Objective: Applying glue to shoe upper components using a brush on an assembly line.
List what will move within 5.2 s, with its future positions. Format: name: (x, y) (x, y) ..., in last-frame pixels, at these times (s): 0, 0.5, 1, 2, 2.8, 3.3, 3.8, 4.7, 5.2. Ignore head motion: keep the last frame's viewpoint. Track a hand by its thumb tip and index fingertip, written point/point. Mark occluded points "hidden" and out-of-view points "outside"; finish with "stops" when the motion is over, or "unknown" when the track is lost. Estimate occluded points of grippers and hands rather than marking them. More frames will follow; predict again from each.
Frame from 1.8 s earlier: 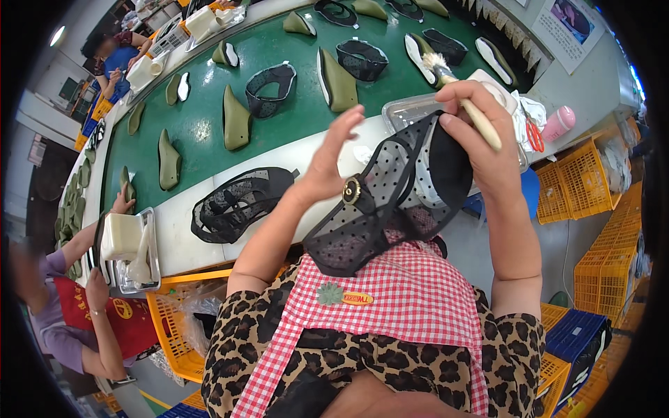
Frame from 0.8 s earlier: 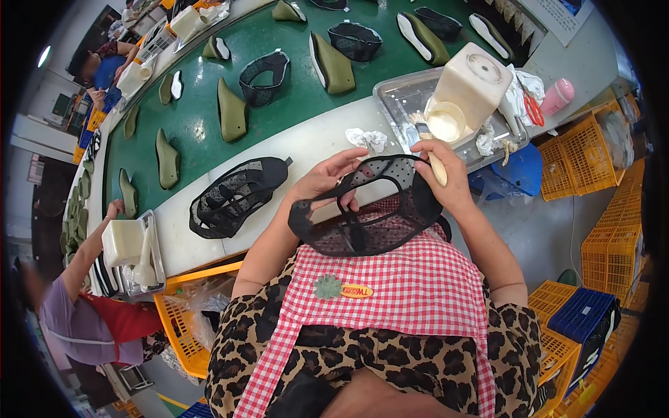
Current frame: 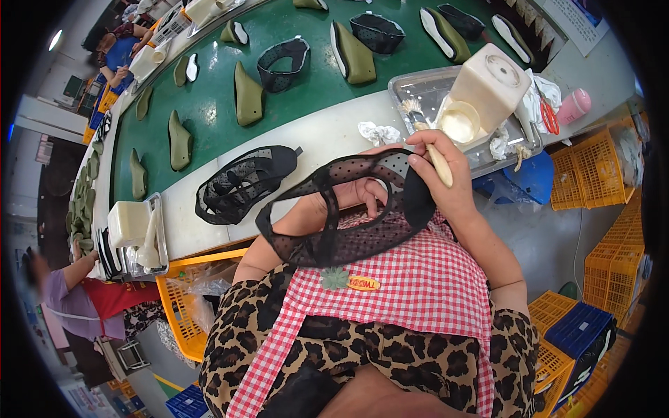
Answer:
wooden-handled glue brush: (431, 148) (433, 147) (482, 140) (472, 142) (458, 156) (464, 166) (468, 163) (471, 151) (456, 172)
black dotted mesh shoe upper: (350, 209) (353, 196) (367, 157) (350, 203) (356, 181) (351, 174) (370, 165) (381, 161) (382, 132)
left hand: (368, 161)/(400, 152) (394, 162)/(410, 154) (408, 169)/(420, 174) (411, 157)/(413, 159) (406, 157)/(408, 157) (391, 136)/(395, 132) (397, 118)/(405, 119) (400, 113)/(409, 113) (371, 77)/(386, 71)
right hand: (411, 158)/(410, 142) (417, 158)/(417, 143) (472, 135)/(473, 128) (464, 144)/(463, 138) (448, 162)/(452, 146) (452, 167)/(455, 157) (461, 162)/(464, 155) (463, 150)/(466, 142) (441, 169)/(442, 159)

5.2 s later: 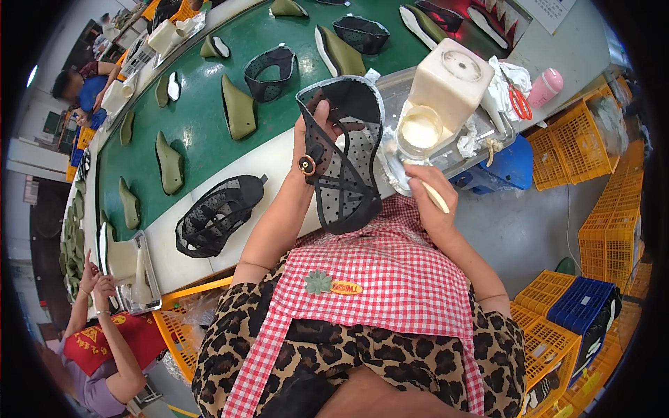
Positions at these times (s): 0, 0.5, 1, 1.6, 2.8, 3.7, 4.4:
wooden-handled glue brush: (422, 182) (418, 144) (410, 141) (406, 179) (414, 160) (432, 174) (407, 173)
black dotted mesh shoe upper: (343, 152) (352, 149) (345, 152) (341, 145) (321, 152) (322, 143) (318, 122)
left hand: (324, 98)/(341, 88) (335, 114)/(342, 90) (340, 128)/(352, 121) (334, 124)/(349, 115) (323, 139)/(340, 141) (291, 122)/(343, 132) (287, 108)/(341, 117)
right hand: (407, 180)/(407, 170) (393, 160)/(405, 136) (399, 143)/(395, 129) (399, 179)/(395, 169) (406, 163)/(406, 153) (423, 172)/(419, 166) (397, 174)/(397, 163)

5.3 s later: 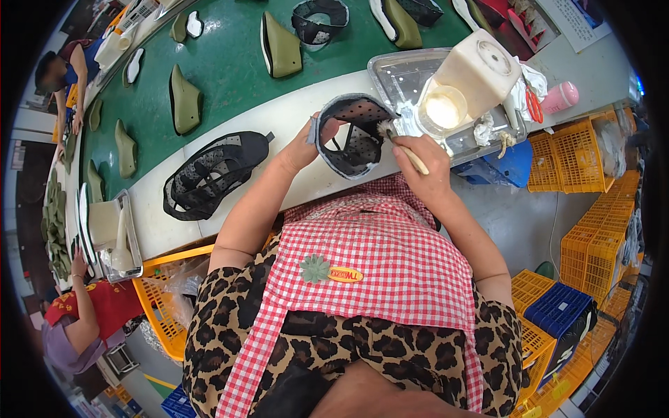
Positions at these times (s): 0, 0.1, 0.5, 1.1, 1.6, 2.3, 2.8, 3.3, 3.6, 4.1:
wooden-handled glue brush: (405, 149) (402, 156) (417, 148) (398, 168) (393, 190) (407, 133) (404, 155) (402, 80) (386, 56) (424, 25)
black dotted mesh shoe upper: (351, 136) (349, 139) (347, 148) (344, 148) (342, 148) (344, 145) (343, 132) (342, 144) (339, 135) (336, 98)
left hand: (334, 117)/(361, 109) (332, 119)/(366, 110) (337, 134)/(374, 112) (338, 134)/(366, 111) (337, 134)/(363, 107) (336, 131)/(366, 106) (315, 117)/(355, 103) (338, 128)/(354, 133) (315, 126)/(331, 108) (283, 120)/(285, 118)
right hand: (397, 149)/(399, 141) (395, 157)/(396, 149) (404, 146)/(405, 138) (392, 169)/(386, 164) (384, 197)/(379, 188) (397, 133)/(396, 125) (399, 152)/(394, 150) (381, 130)/(386, 91) (383, 90)/(367, 58) (395, 46)/(408, 17)

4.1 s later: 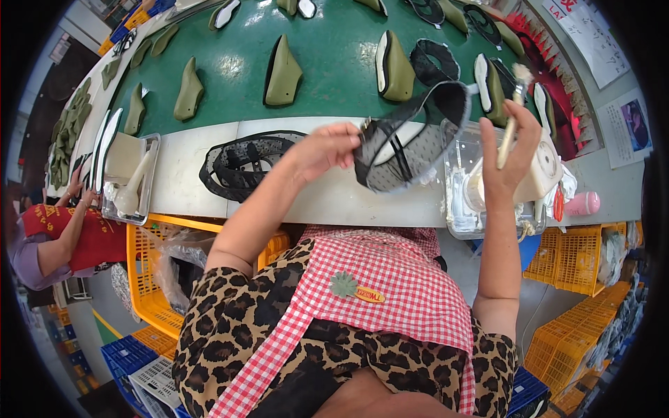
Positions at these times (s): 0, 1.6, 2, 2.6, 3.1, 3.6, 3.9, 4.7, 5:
wooden-handled glue brush: (512, 117) (582, 181) (627, 176) (627, 177) (624, 180) (453, 130) (444, 127) (472, 137) (460, 133)
black dotted mesh shoe upper: (410, 141) (346, 42) stops
white cloth rag: (562, 188) (559, 182) (592, 181) (576, 161) (481, 84) (397, 164) (389, 170) (378, 166) (402, 169)
left hand: (356, 139)/(357, 138) (344, 170)/(351, 163) (341, 171)/(349, 162) (421, 184)/(432, 146) (447, 203)/(458, 122) (344, 168)/(343, 153) (364, 164)/(352, 151) (331, 132)/(335, 138) (392, 186)/(386, 184)
right hand: (482, 122)/(504, 106) (571, 191)/(575, 179) (614, 185)/(620, 172) unknown

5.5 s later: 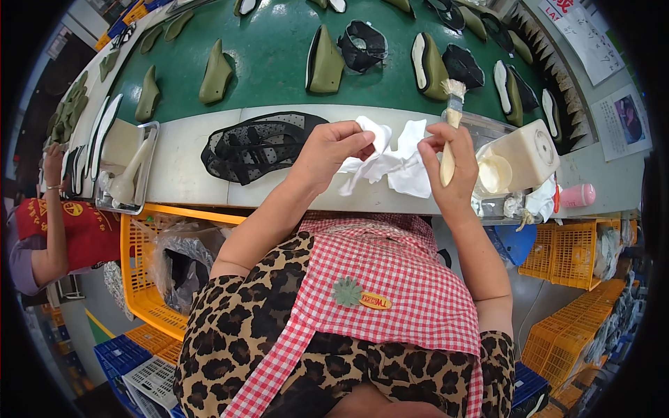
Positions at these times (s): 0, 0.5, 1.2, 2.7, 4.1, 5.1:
wooden-handled glue brush: (451, 131) (458, 136) (448, 139) (467, 178) (442, 132) (445, 147)
white cloth rag: (389, 159) (390, 156) (407, 159) (383, 155) (386, 159) (405, 163)
left hand: (370, 136)/(374, 143) (361, 132)/(354, 141) (404, 162)/(395, 156) (411, 190)/(412, 179) (377, 151)/(368, 139) (390, 181)/(403, 156)
right hand: (422, 145)/(431, 130) (429, 152)/(436, 135) (420, 154)/(427, 138) (447, 189)/(453, 176) (418, 149)/(424, 131) (433, 160)/(434, 145)

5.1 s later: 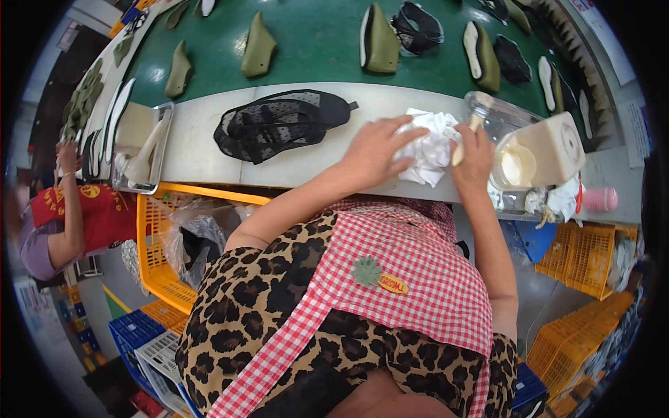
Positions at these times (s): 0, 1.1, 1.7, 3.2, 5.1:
wooden-handled glue brush: (469, 131) (505, 131) (510, 183) (538, 184) (516, 200)
black dotted mesh shoe upper: (281, 123) (390, 134) (418, 193) (445, 143) (452, 166)
white cloth rag: (426, 144) (488, 177) stops
left hand: (409, 162)/(424, 137) (354, 79)/(351, 70) (425, 175)/(440, 151) (465, 170)/(460, 172) (483, 134)/(485, 131)
right hand: (456, 143)/(458, 127) (444, 156)/(480, 123) (481, 190)/(495, 181) (536, 181)/(537, 174) (514, 197)/(517, 193)

